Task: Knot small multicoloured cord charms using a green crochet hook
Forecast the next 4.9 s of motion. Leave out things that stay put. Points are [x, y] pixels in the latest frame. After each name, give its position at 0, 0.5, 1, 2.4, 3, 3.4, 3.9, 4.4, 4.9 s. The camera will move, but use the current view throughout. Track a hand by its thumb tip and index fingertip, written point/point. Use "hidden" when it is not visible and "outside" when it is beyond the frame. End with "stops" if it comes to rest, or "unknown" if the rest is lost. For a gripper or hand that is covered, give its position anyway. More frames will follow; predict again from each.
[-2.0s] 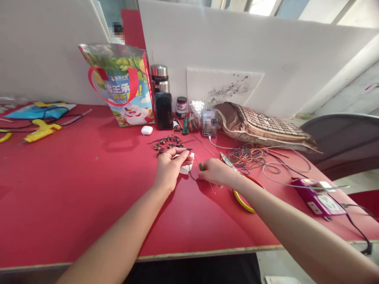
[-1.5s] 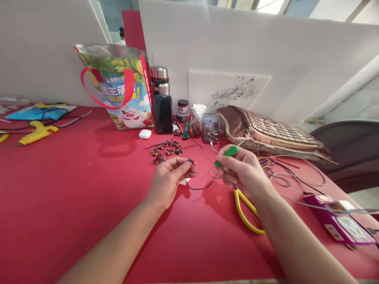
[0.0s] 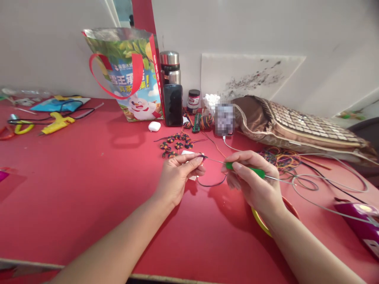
green crochet hook: [245, 170] [244, 167] [239, 167] [240, 173] [239, 170] [236, 169] [241, 169] [246, 168] [237, 175]
multicoloured cord charm: [203, 156] [205, 158] [207, 160] [218, 177] [214, 171] [211, 165] [213, 170] [211, 171] [208, 165]
left hand: [207, 158]/[203, 157] [209, 160]/[205, 158] [211, 161]/[210, 159] [224, 171]/[225, 178] [221, 169]/[220, 160] [218, 165]/[218, 159] [217, 170]/[217, 158] [213, 169]/[220, 163] [216, 165]/[213, 157]
right hand: [232, 163]/[229, 162] [232, 161]/[229, 159] [225, 162]/[222, 157] [232, 158]/[225, 172] [236, 156]/[226, 166] [225, 165]/[222, 163] [231, 159]/[226, 165] [237, 155]/[232, 166] [221, 169]/[216, 169]

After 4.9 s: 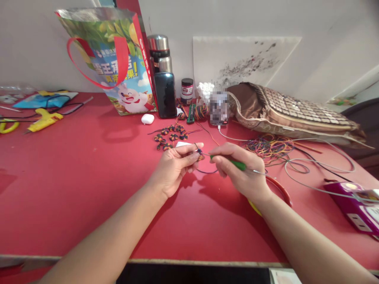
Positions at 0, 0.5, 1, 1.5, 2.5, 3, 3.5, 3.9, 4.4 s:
green crochet hook: [229, 162] [230, 160] [234, 161] [226, 167] [220, 167] [232, 156] [227, 154] [227, 155] [224, 157]
left hand: [208, 153]/[205, 146] [206, 153]/[205, 145] [204, 154]/[204, 144] [207, 155]/[205, 147] [203, 153]/[204, 151] [201, 157]/[209, 154] [210, 158]/[209, 152] [209, 150]/[207, 152] [210, 155]/[201, 153]
right hand: [212, 156]/[208, 157] [217, 153]/[212, 156] [220, 152]/[216, 160] [210, 163]/[203, 159] [207, 159]/[203, 158] [218, 145]/[219, 157] [220, 142]/[214, 150] [220, 144]/[211, 150] [215, 146]/[208, 152]

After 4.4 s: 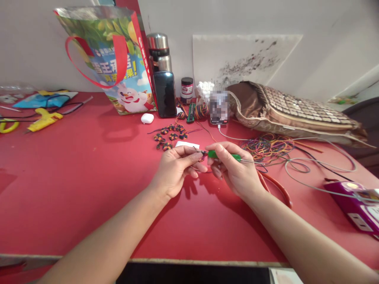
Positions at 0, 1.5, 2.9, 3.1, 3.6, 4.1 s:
green crochet hook: [224, 156] [220, 165] [220, 160] [220, 158] [227, 151] [230, 149]
multicoloured cord charm: [203, 155] [202, 154] [200, 153] [196, 150] stops
left hand: [210, 155]/[201, 153] [205, 153]/[200, 137] [204, 151]/[199, 136] stops
right hand: [215, 146]/[207, 152] [207, 161]/[201, 152] [212, 157]/[206, 150] [214, 155]/[209, 148] [222, 147]/[215, 144] [227, 144]/[218, 145]

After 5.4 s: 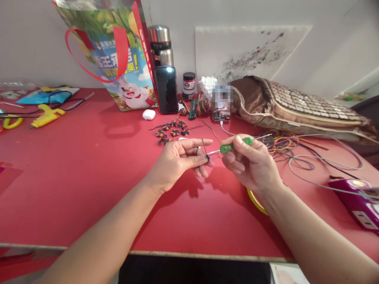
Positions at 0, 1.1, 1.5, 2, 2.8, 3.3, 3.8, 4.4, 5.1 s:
green crochet hook: [236, 145] [238, 147] [236, 153] [225, 166] [223, 159] [231, 154] [233, 149] [231, 144] [221, 157]
multicoloured cord charm: [207, 158] [210, 164] [206, 160] [196, 147] [200, 148] [200, 152] [204, 159] [203, 146] [201, 144]
left hand: [214, 158]/[217, 144] [213, 167]/[214, 151] [210, 161]/[209, 148] [199, 149]/[200, 144] [203, 149]/[197, 132] [202, 153]/[200, 138] [209, 158]/[209, 143] [209, 144]/[205, 131] [206, 142]/[201, 128]
right hand: [234, 138]/[225, 144] [229, 139]/[228, 150] [223, 148]/[222, 160] [213, 162]/[198, 155] [213, 158]/[201, 153] [221, 152]/[212, 154] [225, 144]/[222, 152] [226, 139]/[219, 138] [214, 159]/[207, 141]

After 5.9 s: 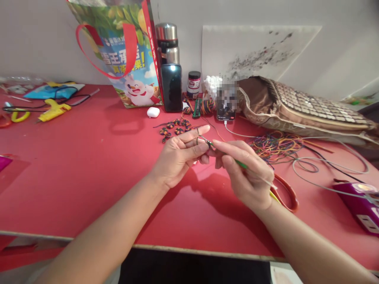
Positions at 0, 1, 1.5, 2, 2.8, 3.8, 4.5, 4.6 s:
green crochet hook: [235, 160] [259, 141] [242, 142] [245, 144] [239, 161] [222, 170] stops
multicoloured cord charm: [209, 145] [211, 158] [212, 151] [214, 161] [204, 148] stops
left hand: [216, 144]/[214, 128] [218, 158]/[224, 140] [220, 154]/[221, 135] [217, 164]/[220, 144] [211, 151]/[207, 138] [209, 145]/[206, 133] [215, 146]/[205, 132] [217, 148]/[204, 129]
right hand: [223, 159]/[214, 141] [258, 127]/[248, 141] [244, 131]/[231, 139] [242, 130]/[236, 143] [223, 158]/[211, 154] [214, 162]/[202, 147] [211, 162]/[198, 149] [211, 162]/[198, 148]

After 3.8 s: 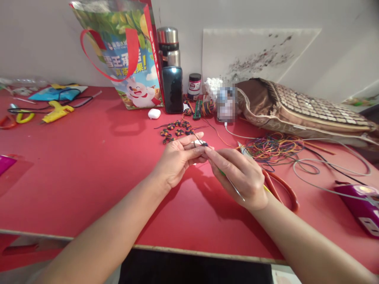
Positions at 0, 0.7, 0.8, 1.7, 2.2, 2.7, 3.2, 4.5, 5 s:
green crochet hook: [221, 171] [219, 172] [220, 172] [235, 162] [237, 157] [243, 148] [238, 144] [224, 156] [235, 150]
multicoloured cord charm: [204, 146] [204, 146] [204, 146] [204, 153] [205, 157] [210, 162] [211, 151] [203, 145] [200, 143]
left hand: [209, 146]/[206, 134] [215, 148]/[205, 134] [217, 149]/[204, 130] [208, 155]/[200, 133] [207, 158]/[203, 134] [211, 163]/[213, 137] [217, 153]/[214, 127] [207, 141]/[203, 120] [205, 142]/[206, 119]
right hand: [214, 163]/[202, 149] [211, 164]/[197, 150] [211, 163]/[198, 149] [222, 159]/[213, 159] [228, 154]/[220, 160] [235, 138]/[233, 148] [237, 136]/[228, 140] [221, 161]/[213, 140] [235, 149]/[224, 141]

